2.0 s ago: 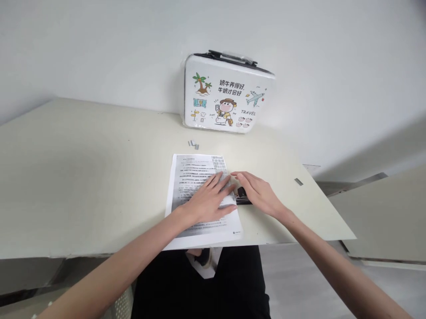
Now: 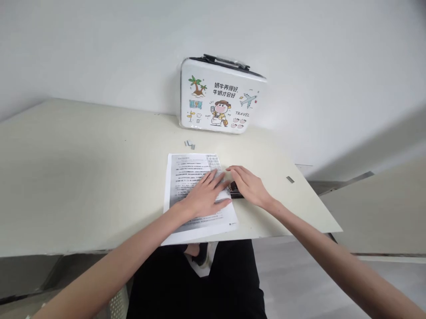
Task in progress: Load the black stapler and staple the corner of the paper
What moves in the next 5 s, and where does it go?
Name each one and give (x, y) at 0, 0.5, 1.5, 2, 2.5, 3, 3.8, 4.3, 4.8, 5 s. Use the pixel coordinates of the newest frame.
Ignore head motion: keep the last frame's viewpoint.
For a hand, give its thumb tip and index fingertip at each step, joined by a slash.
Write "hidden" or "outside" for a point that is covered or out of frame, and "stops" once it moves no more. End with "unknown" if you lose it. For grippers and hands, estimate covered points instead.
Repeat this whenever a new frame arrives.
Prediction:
black stapler: (238, 190) (247, 187) (277, 182) (276, 184) (286, 194) (293, 195) (280, 188) (235, 159) (201, 151) (201, 151)
left hand: (231, 203)/(230, 180) (230, 202)/(230, 182) (254, 184)/(258, 178) (256, 174)/(250, 174) (244, 179)/(255, 179) (242, 183)/(245, 182) (263, 197)/(259, 186) (195, 198)/(193, 199) (194, 203)/(194, 206) (193, 203)/(192, 202)
right hand: (234, 171)/(225, 172) (254, 192)/(251, 183) (295, 178)/(281, 179) (284, 188)/(279, 180) (297, 201)/(294, 198) (306, 201)/(306, 193) (285, 193)/(287, 185) (240, 164)/(241, 159) (203, 154)/(206, 149) (204, 154)/(206, 148)

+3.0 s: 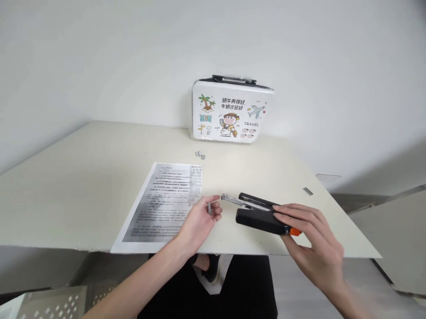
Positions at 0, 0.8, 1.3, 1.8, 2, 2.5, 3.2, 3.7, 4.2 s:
black stapler: (264, 215) (258, 205) (213, 170) (185, 162) (186, 162) (187, 156) stops
printed paper sheets: (166, 203) (166, 203) (166, 203) (166, 203) (166, 203) (166, 203) (166, 203) (172, 203) (176, 210)
long staple strip: (210, 207) (212, 214) hidden hidden hidden (200, 204) (274, 209) (308, 187) (309, 195)
left hand: (214, 197)/(217, 197) (229, 216)/(233, 201) (165, 212)/(167, 212) (164, 216)/(166, 219) (164, 216)/(165, 215) (197, 185)/(205, 191) (252, 186)/(262, 195) (189, 190)/(188, 177) (195, 200)/(195, 184)
right hand: (283, 224)/(274, 216) (263, 212)/(267, 202) (217, 176)/(222, 170) (187, 164)/(193, 159) (188, 165)/(192, 158) (200, 210)/(194, 190) (271, 209)/(268, 208) (311, 190)/(310, 190) (309, 196)/(310, 195)

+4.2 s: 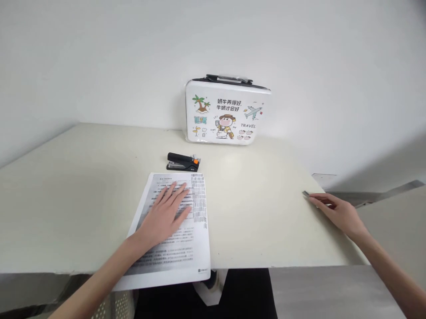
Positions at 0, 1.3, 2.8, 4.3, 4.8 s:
printed paper sheets: (170, 222) (265, 207) (282, 202) (280, 200) (277, 199)
left hand: (191, 210)/(191, 191) (165, 199)/(164, 184) (151, 218)/(154, 197) (156, 218)/(156, 197) (158, 218)/(157, 196)
right hand: (311, 200)/(311, 199) (269, 204)/(261, 184) (278, 219)/(270, 205) (319, 229)/(312, 208) (304, 229)/(297, 207)

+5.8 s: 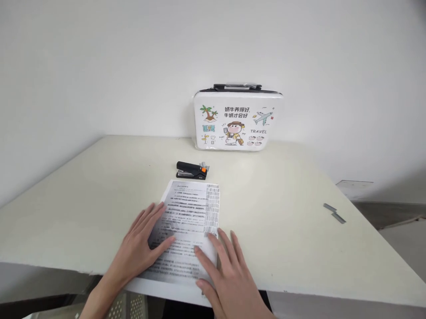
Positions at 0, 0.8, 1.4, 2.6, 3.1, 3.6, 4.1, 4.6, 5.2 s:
black stapler: (191, 171) (189, 173) (239, 185) (262, 198) (261, 197) stops
printed paper sheets: (184, 233) (181, 233) (180, 230) (178, 221) stops
short staple strip: hidden hidden (207, 168) (207, 168) (207, 168) (207, 168) hidden hidden (217, 169)
left hand: (171, 236)/(167, 207) (169, 234)/(164, 209) (166, 231)/(163, 210) (246, 202)/(245, 196) (248, 202)/(243, 199) (236, 201)/(232, 200) (216, 172)/(212, 169) (210, 165)/(207, 166) (219, 169)/(218, 168)
right hand: (200, 279)/(193, 249) (201, 182)/(198, 169) (243, 189)/(245, 181) (277, 186)/(269, 192) (277, 186)/(266, 188) (277, 185)/(267, 192) stops

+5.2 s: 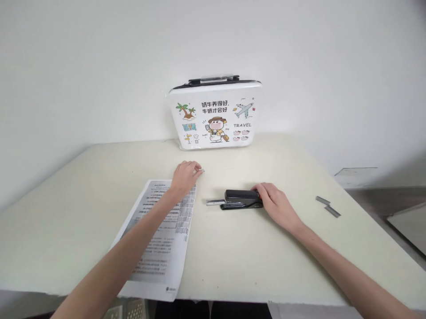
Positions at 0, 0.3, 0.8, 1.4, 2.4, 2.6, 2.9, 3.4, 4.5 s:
black stapler: (242, 199) (242, 199) (242, 200) (243, 199) (243, 200) (241, 200) (238, 206) (235, 216) (235, 217)
printed paper sheets: (159, 232) (159, 232) (159, 232) (159, 232) (159, 232) (159, 232) (159, 232) (159, 232) (174, 229)
short staple strip: (202, 171) (204, 179) (201, 189) (206, 196) (212, 203) (213, 206) hidden hidden hidden
left hand: (202, 171)/(201, 171) (202, 176)/(205, 176) (201, 181)/(211, 184) (208, 189)/(216, 190) (215, 206)/(215, 202) (211, 211)/(213, 206) (218, 231)/(219, 223) (229, 230)/(220, 220) (160, 283)/(194, 255)
right hand: (259, 185)/(251, 197) (258, 184)/(251, 197) (256, 184)/(249, 194) (257, 185)/(250, 195) (257, 185)/(250, 195) (253, 186)/(248, 194) (248, 197)/(243, 193) (242, 217)/(234, 202) (241, 222)/(237, 210)

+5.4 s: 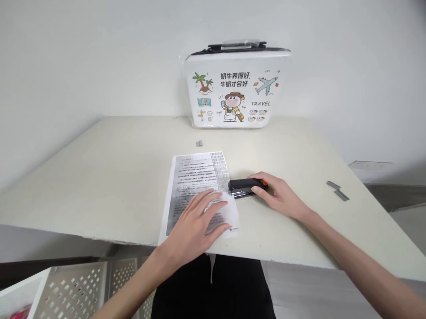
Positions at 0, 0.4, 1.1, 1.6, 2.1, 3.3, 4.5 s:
black stapler: (247, 187) (238, 190) (230, 193) (230, 192) (228, 192) (256, 176) (281, 154)
printed paper sheets: (199, 194) (200, 195) (203, 196) (202, 198) (201, 199) (197, 197) (279, 171)
left hand: (225, 225)/(227, 206) (235, 211)/(234, 179) (235, 208)/(231, 178) (235, 206)/(231, 177) (234, 204)/(230, 179) (230, 205)/(230, 177) (291, 175)/(294, 169)
right hand: (252, 188)/(247, 183) (240, 170)/(232, 173) (222, 178)/(221, 179) (224, 178)/(222, 175) (224, 179)/(220, 174) (257, 179)/(259, 171) (285, 159)/(290, 150)

